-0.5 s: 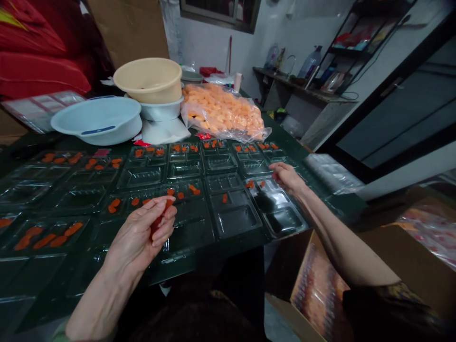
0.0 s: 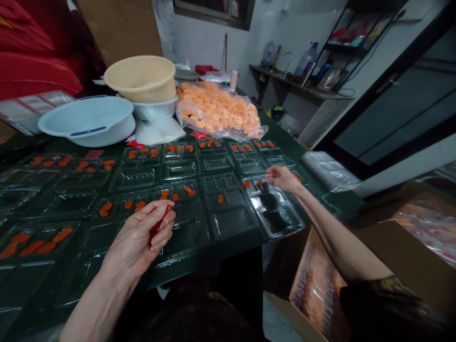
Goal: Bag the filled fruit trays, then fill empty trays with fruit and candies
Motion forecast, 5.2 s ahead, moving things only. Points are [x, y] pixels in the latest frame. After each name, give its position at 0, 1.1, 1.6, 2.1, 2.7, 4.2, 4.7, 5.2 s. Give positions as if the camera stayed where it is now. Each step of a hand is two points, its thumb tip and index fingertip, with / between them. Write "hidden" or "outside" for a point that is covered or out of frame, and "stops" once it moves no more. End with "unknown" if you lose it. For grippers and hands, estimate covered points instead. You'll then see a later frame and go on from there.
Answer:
handful of orange dried fruit: [157, 224] [144, 228] [135, 236] [132, 238] [153, 219] [211, 180] [126, 209] [167, 282]
orange dried fruit piece: hidden hidden hidden [226, 183] [211, 188] stops
left hand: [171, 208]/[171, 207] [158, 212]/[159, 209] [150, 215]/[151, 212] [147, 215]/[150, 214] [168, 200]/[167, 206] [221, 173]/[221, 178] [143, 184]/[144, 194] [172, 240]/[180, 262]

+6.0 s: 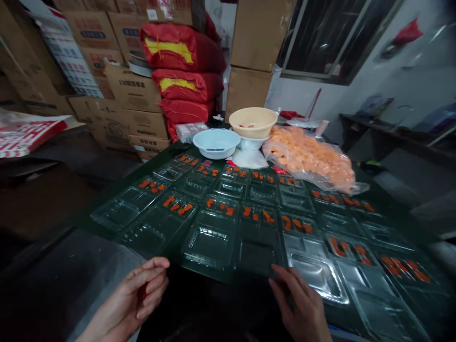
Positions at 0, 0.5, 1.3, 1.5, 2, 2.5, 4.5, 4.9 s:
cream plastic basin: [253, 123] [253, 123] [253, 123] [253, 123] [252, 118] [256, 107] [409, 186] [353, 173]
handful of orange dried fruit: [148, 290] [152, 276] [181, 178] [197, 148] hidden hidden hidden hidden
left hand: [167, 267]/[167, 264] [168, 257]/[167, 254] [188, 164]/[190, 166] [205, 140]/[205, 141] [215, 142]/[217, 136] [242, 122]/[239, 114] [274, 152]/[270, 154] [322, 187]/[318, 168]
right hand: [275, 278]/[272, 265] [249, 274]/[251, 262] [248, 222]/[248, 217] [250, 158]/[251, 164] [254, 125]/[251, 129] [267, 132]/[266, 130] [407, 230]/[413, 221] [362, 212]/[363, 212]

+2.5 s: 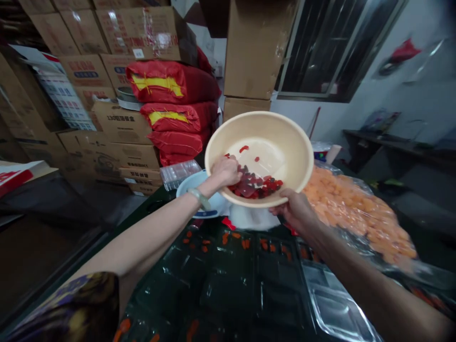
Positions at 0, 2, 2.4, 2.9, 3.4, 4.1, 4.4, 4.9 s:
cream plastic basin: [259, 159] outside outside [391, 319] [326, 273] [241, 175] [210, 179] [195, 183]
handful of red candies: hidden hidden hidden outside [319, 295] [152, 240] [110, 295] outside
left hand: [240, 174]/[236, 163] [290, 216]/[283, 214] outside/[387, 281] outside/[356, 335] [336, 299]/[338, 287] [166, 212]/[157, 226] [118, 274]/[122, 275] [122, 328]/outside
right hand: [279, 195]/[277, 192] outside outside outside outside [248, 209]/[245, 200] [211, 196]/[208, 192] outside

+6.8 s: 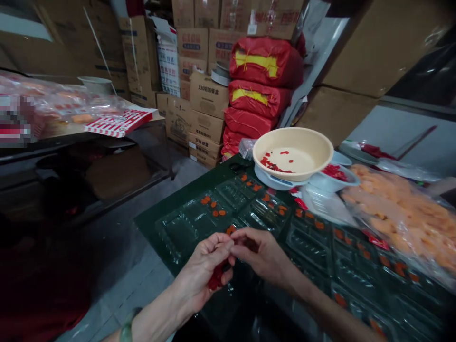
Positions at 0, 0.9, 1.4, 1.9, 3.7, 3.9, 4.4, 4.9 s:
handful of red candies: [217, 276] [192, 297] [207, 287] [255, 306] outside outside outside outside
red candy piece: hidden [216, 279] [245, 236] stops
left hand: [234, 241]/[229, 245] [207, 273]/[206, 261] [219, 262]/[218, 255] [263, 272]/[263, 275] [284, 335]/[290, 326] [291, 332]/[292, 321] outside/[325, 338] unknown
right hand: [238, 236]/[236, 234] [207, 281]/[204, 296] [247, 239]/[247, 231] [265, 301]/[261, 310] [313, 283]/[308, 280] [303, 276]/[301, 276] outside [403, 310]/[394, 316]

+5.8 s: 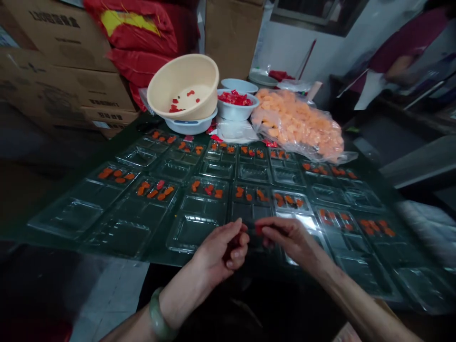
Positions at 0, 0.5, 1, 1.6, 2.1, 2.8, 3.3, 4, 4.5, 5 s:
handful of red candies: [232, 249] [225, 213] [255, 222] [269, 236] [269, 232] hidden hidden [287, 225] [291, 230] [325, 263]
red candy piece: [259, 229] [249, 194] [251, 188] stops
left hand: [239, 218]/[242, 227] [223, 194]/[227, 198] [249, 201]/[253, 206] [278, 220]/[279, 219] [274, 218]/[275, 212] unknown
right hand: [261, 226]/[254, 225] [248, 204]/[250, 198] [286, 231]/[284, 236] [286, 228]/[284, 220] [301, 178]/[298, 180] [319, 143]/[316, 145] [319, 157]/[319, 158] [354, 179]/[347, 177] [357, 168]/[351, 169] [337, 256]/[339, 258]

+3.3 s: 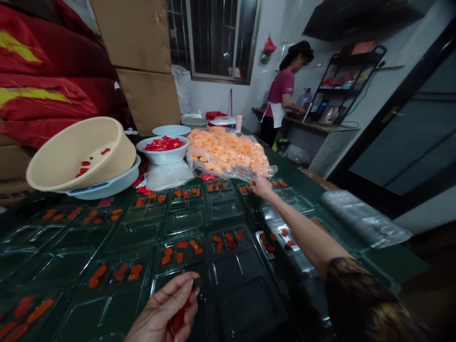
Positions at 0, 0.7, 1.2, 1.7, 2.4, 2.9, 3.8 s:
handful of red candies: hidden [215, 294] [210, 307] outside [232, 296] [226, 330] outside
red candy piece: hidden hidden hidden [268, 310] [273, 291] [284, 244] [288, 254]
right hand: [248, 182]/[249, 183] [276, 196]/[272, 195] [278, 184]/[276, 185] [268, 321]/[272, 321] [268, 294]/[271, 296] [283, 248]/[284, 250] [313, 265]/[309, 265]

